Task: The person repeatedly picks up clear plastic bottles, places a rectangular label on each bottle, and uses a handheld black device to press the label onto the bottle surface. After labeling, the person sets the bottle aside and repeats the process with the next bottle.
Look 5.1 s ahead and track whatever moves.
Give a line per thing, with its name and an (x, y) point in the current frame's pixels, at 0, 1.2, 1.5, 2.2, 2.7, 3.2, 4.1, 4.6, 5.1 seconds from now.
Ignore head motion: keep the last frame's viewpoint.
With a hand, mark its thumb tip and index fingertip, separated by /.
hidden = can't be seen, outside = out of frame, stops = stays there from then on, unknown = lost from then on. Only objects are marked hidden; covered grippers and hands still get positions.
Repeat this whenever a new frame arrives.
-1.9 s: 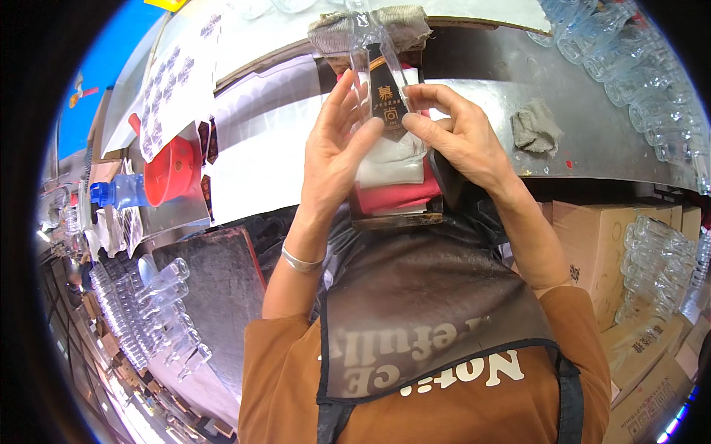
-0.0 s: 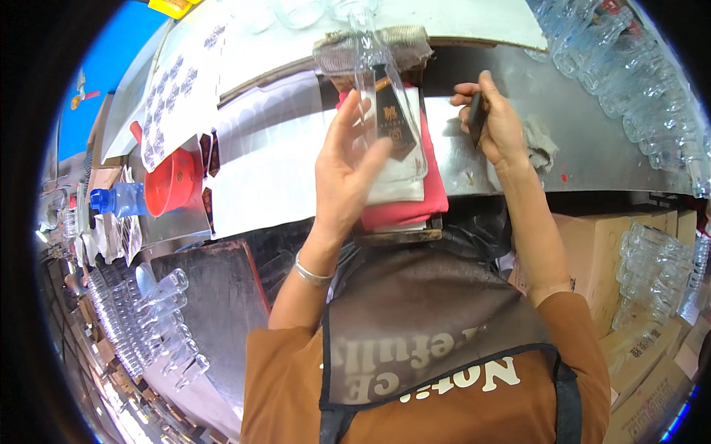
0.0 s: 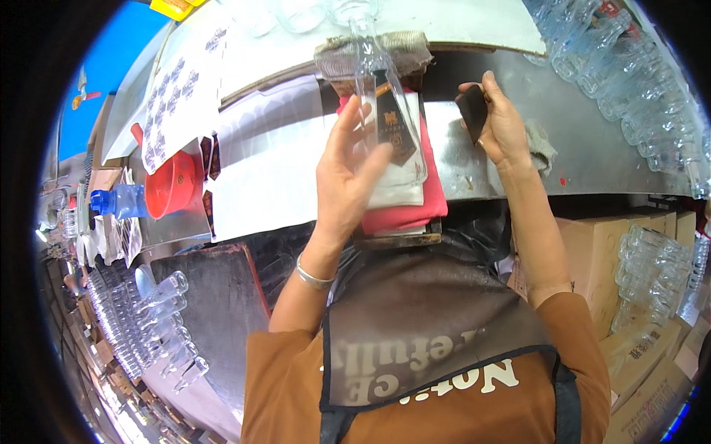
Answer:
clear bottle with black tie label: (384, 108) (379, 109) (381, 112) (385, 122) stops
black squeegee card: (472, 112) (394, 188) (423, 163) (429, 119) (432, 115) (432, 116) (431, 124) (433, 119) (444, 91)
left hand: (389, 149)/(355, 98) (401, 189)/(342, 115) (395, 193)/(346, 120) (351, 61)/(373, 84) (357, 62)/(378, 85) (358, 60)/(386, 83) (367, 51)/(380, 83) (351, 57)/(387, 86) (361, 71)/(383, 82)
right hand: (479, 73)/(458, 77) (407, 171)/(388, 155) (431, 170)/(414, 157) (371, 61)/(394, 97) (379, 60)/(394, 95) (376, 67)/(393, 94) (378, 79)/(393, 93) (380, 72)/(392, 98) (440, 60)/(427, 51)

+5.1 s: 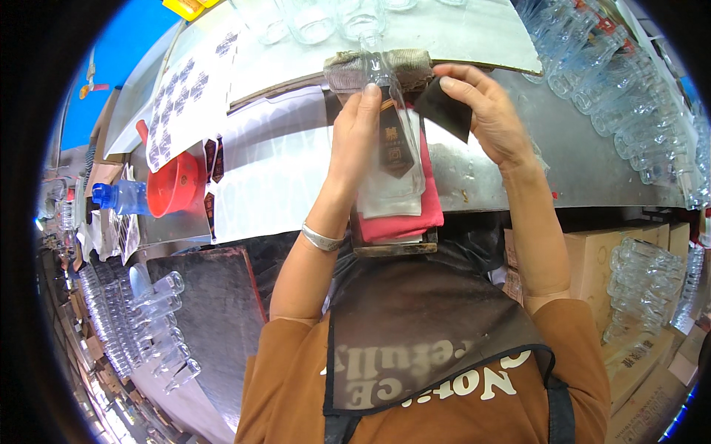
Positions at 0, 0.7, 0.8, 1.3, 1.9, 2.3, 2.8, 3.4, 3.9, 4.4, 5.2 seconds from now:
clear bottle with black tie label: (391, 133) (387, 130) (392, 138) (393, 135) (394, 135) (392, 135) (387, 130) (389, 131) (388, 129) (391, 120) (403, 118)
black squeegee card: (444, 109) (417, 152) (407, 108) (434, 133) (413, 57) (425, 83) (427, 84) (429, 86) (444, 207) (460, 218) (480, 211)
left hand: (368, 86)/(387, 97) (340, 88)/(381, 88) (339, 84)/(389, 88) (345, 79)/(386, 98) (362, 83)/(393, 99) (367, 77)/(392, 95) (334, 82)/(359, 93) (384, 181)/(332, 106) (406, 191)/(357, 122) (404, 192)/(363, 127) (252, 104)/(217, 85)
right hand: (443, 79)/(430, 70) (400, 129)/(376, 118) (404, 107)/(379, 94) (436, 140)/(421, 118) (412, 42)/(405, 29) (433, 67)/(424, 52) (399, 202)/(372, 202) (413, 94)/(405, 74) (441, 207)/(430, 195) (437, 166)/(431, 151) (459, 163)/(459, 145)

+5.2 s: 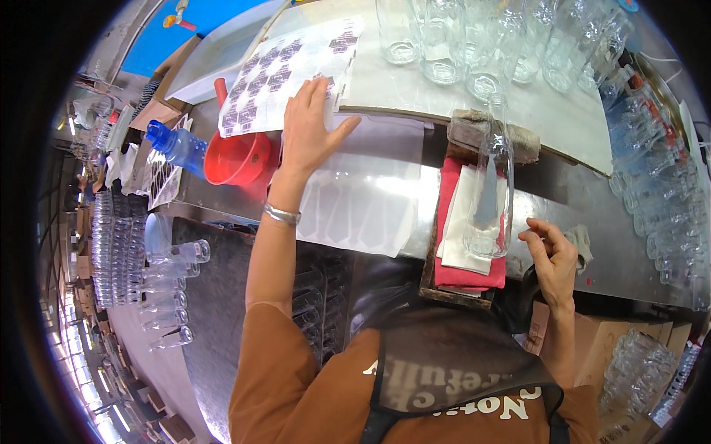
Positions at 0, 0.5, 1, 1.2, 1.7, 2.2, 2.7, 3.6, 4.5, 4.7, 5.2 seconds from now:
clear bottle with black tie label: (491, 183) (481, 182) (482, 183) (480, 183) (484, 186) (485, 187) (489, 191) (493, 182) (484, 183) (486, 188) (492, 200)
black squeegee card: (531, 283) (497, 287) (494, 284) (498, 279) (506, 265) (506, 266) (533, 217) hidden (472, 236) (546, 172) (494, 179)
transparent barcode label: hidden (392, 116) (496, 201) (489, 201) (489, 199) (488, 200) (494, 205) (494, 194) (486, 193) (486, 201) (491, 213)
left hand: (355, 117)/(325, 82) (391, 126)/(393, 107) (484, 233)/(503, 205) (475, 218)/(488, 182) (480, 209)/(492, 174) (483, 212)/(491, 174) (481, 212)/(492, 177) (476, 249)/(437, 174) (454, 246)/(432, 182) (449, 248)/(432, 181) (448, 231)/(423, 167)
right hand: (527, 237)/(530, 222) (488, 254)/(505, 209) (484, 251)/(507, 206) (483, 256)/(503, 211) (496, 206)/(498, 181) (493, 211)/(497, 182) (548, 204)/(536, 196) (474, 254)/(467, 246) (486, 232)/(483, 222) (529, 182)/(533, 159) (500, 178)/(495, 157)

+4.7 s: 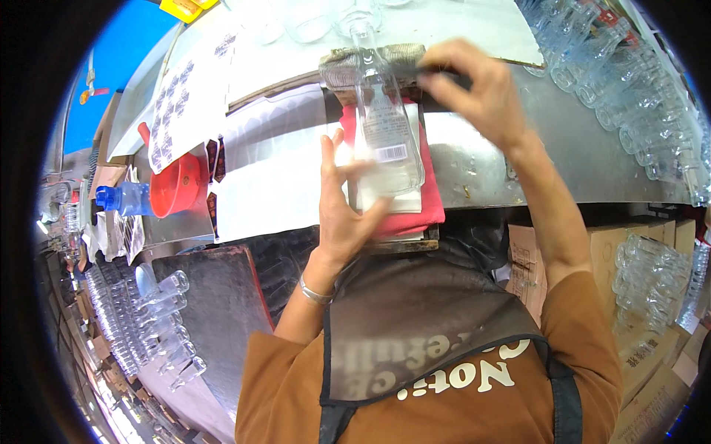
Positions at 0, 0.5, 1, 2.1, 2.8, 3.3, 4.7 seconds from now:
clear bottle with black tie label: (384, 120) (387, 129) (388, 117) (143, 278) hidden hidden hidden
clear bottle: hidden hidden hidden hidden outside (376, 84) (400, 120)
black squeegee card: (442, 78) (381, 106) (415, 160) (459, 104) outside (439, 38) (466, 209)
left hand: (378, 196)/(322, 135) (359, 179)/(307, 125) (388, 37)/(354, 19) (147, 272)/(139, 279) (190, 152)/(154, 140) (367, 118)/(385, 68) (249, 157)/(218, 157)
right hand: (428, 96)/(419, 70) (386, 103)/(374, 85) (423, 151)/(409, 135) (463, 82)/(449, 63) outside outside (454, 158)/(449, 139)

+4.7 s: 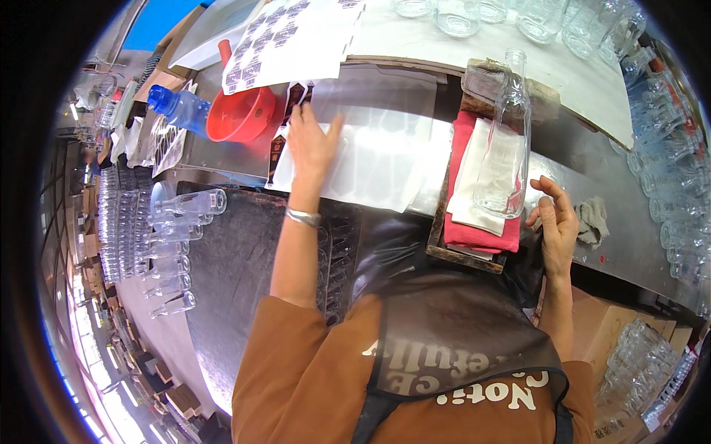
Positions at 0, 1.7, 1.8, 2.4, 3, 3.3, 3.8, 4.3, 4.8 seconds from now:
clear bottle: (505, 144) (497, 142) (495, 141) (494, 141) (490, 139) (490, 140) (490, 143) (493, 139) (497, 146)
black squeegee card: (533, 246) (531, 234) (523, 233) (524, 228) (521, 234) (521, 234) (533, 228) (552, 195) (534, 100)
black tie-shaped label: hidden (514, 152) (504, 154) (505, 153) (499, 147) (500, 149) (500, 150) (501, 151) (506, 157)
left hand: (339, 115)/(304, 102) (500, 180)/(514, 157) (503, 149)/(519, 112) (509, 145)/(515, 100) (492, 168)/(477, 122) (492, 168)/(478, 123) (487, 165)/(477, 123) (489, 170)/(476, 124) (493, 175)/(478, 126)
right hand: (541, 198)/(539, 179) (518, 178)/(517, 152) (508, 177)/(514, 150) (515, 170)/(514, 147) (509, 173)/(509, 154) (507, 177)/(508, 155) (521, 170)/(511, 155) (563, 154)/(542, 150) (545, 86)/(541, 66)

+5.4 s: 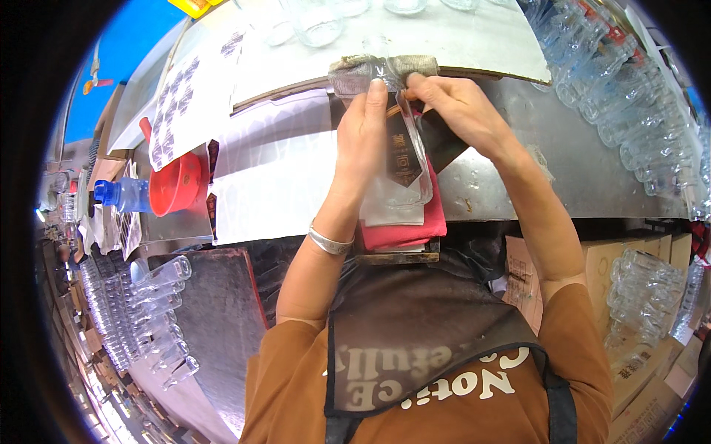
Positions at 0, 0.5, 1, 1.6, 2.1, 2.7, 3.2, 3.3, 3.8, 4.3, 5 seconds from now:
black squeegee card: (442, 142) (434, 145) (443, 124) (406, 67) (433, 162) (431, 111) (422, 81) (407, 86) (406, 61) (415, 237) (413, 91)
left hand: (372, 81)/(388, 102) (370, 84)/(392, 104) (363, 88)/(388, 103) (373, 96)/(394, 103) (391, 80)/(374, 114) (369, 82)/(400, 96) (362, 92)/(390, 93) (355, 98)/(379, 97) (394, 212)/(346, 134) (408, 210)/(348, 135) (405, 200)/(350, 133)
right hand: (411, 81)/(412, 102) (391, 90)/(407, 108) (436, 73)/(422, 90) (410, 60)/(399, 38) (437, 168)/(423, 145) (438, 95)/(437, 77) (424, 77)/(415, 54) (414, 77)/(401, 58) (399, 93)/(386, 75) (409, 220)/(397, 208) (413, 106)/(403, 86)

